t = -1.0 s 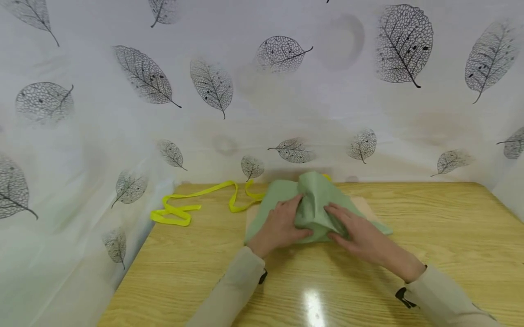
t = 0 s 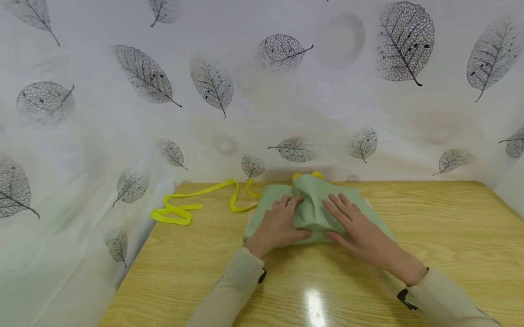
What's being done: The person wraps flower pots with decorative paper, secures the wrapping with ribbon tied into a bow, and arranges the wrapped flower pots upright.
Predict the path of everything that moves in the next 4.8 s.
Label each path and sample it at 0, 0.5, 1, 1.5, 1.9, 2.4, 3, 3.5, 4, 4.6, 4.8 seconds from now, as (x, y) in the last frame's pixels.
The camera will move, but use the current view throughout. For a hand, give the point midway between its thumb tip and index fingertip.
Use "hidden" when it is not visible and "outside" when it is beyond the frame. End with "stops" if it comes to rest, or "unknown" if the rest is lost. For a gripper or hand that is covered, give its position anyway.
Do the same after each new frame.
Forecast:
left hand: (307, 215) (309, 218) (311, 219) (307, 217) (305, 217) (252, 211) (257, 231) (256, 220) (251, 226) stops
right hand: (326, 219) (322, 217) (321, 216) (320, 218) (315, 215) (313, 222) (305, 224) (308, 221) (305, 228) (295, 226) (295, 227)

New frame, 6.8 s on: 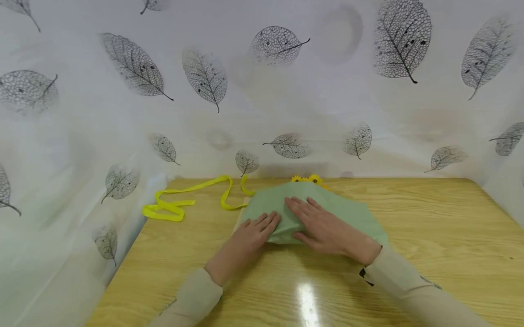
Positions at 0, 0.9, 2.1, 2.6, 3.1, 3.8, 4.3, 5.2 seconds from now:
left hand: (272, 230) (242, 212) (228, 218) (254, 212) (266, 203) (255, 200) (256, 198) (274, 191)
right hand: (289, 219) (282, 232) (283, 232) (283, 227) (283, 228) (296, 227) (292, 232) (302, 221)

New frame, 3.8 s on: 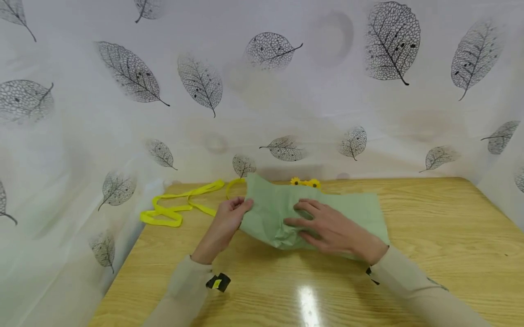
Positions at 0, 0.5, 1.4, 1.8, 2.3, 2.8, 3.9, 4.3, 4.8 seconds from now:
left hand: (252, 203) (253, 201) (270, 193) (289, 192) (296, 202) (303, 209) (296, 224) (297, 225) (304, 225)
right hand: (293, 229) (289, 234) (299, 223) (302, 226) (309, 214) (315, 221) (307, 228) (306, 222) (317, 222)

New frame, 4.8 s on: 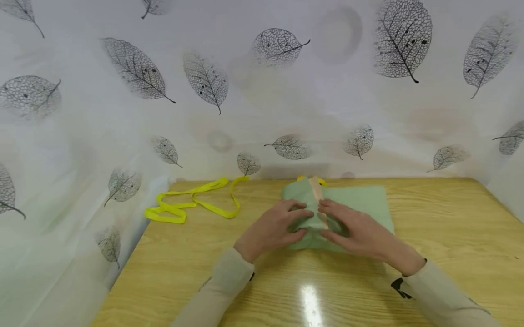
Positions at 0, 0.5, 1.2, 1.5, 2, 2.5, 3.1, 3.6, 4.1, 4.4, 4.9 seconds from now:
green and peach wrapping paper: (323, 216) (333, 217) (327, 217) (328, 217) (327, 213) (328, 212) (326, 211) (333, 214) (332, 215) (335, 217) (333, 221)
left hand: (309, 224) (310, 225) (310, 225) (310, 225) (310, 225) (310, 225) (310, 224) (310, 224) (309, 224) (311, 224) (323, 225)
right hand: (323, 221) (391, 215) (386, 233) (356, 250) (337, 217) (343, 218) (342, 205) (365, 198) (359, 201) (361, 202) (364, 218)

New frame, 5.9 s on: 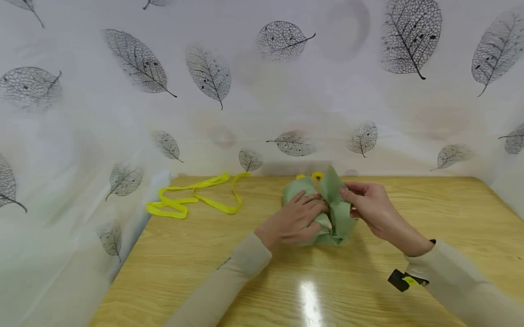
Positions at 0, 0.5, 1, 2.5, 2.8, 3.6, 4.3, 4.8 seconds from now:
green and peach wrapping paper: (321, 212) (320, 213) (317, 215) (312, 211) stops
potted yellow sunflowers: (315, 176) (315, 176) (315, 176) (327, 183) stops
left hand: (324, 217) (318, 220) (313, 214) (310, 192) (306, 198) (300, 211) (298, 211) (301, 225)
right hand: (340, 186) (336, 186) (325, 190) (320, 246) (311, 248) (323, 221) (313, 225) (314, 226)

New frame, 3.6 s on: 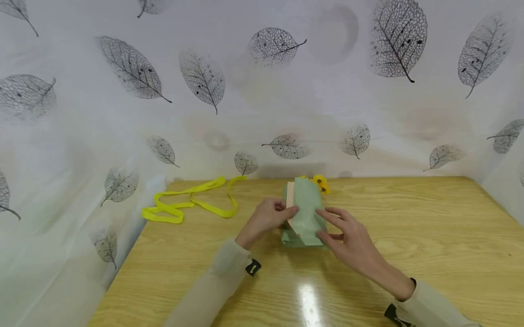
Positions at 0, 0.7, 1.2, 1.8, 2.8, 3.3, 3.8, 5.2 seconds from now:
green and peach wrapping paper: (305, 213) (307, 214) (306, 214) (306, 214) (304, 214) (305, 214) (304, 214) (309, 235)
potted yellow sunflowers: (320, 183) (323, 184) (321, 184) (322, 185) (317, 184) (319, 184) (318, 183) (328, 202)
left hand: (295, 213) (293, 213) (296, 226) (301, 232) (301, 233) (298, 230) (295, 230) (302, 247)
right hand: (317, 222) (308, 227) (309, 227) (308, 228) (315, 226) (315, 226) (308, 226) (306, 247)

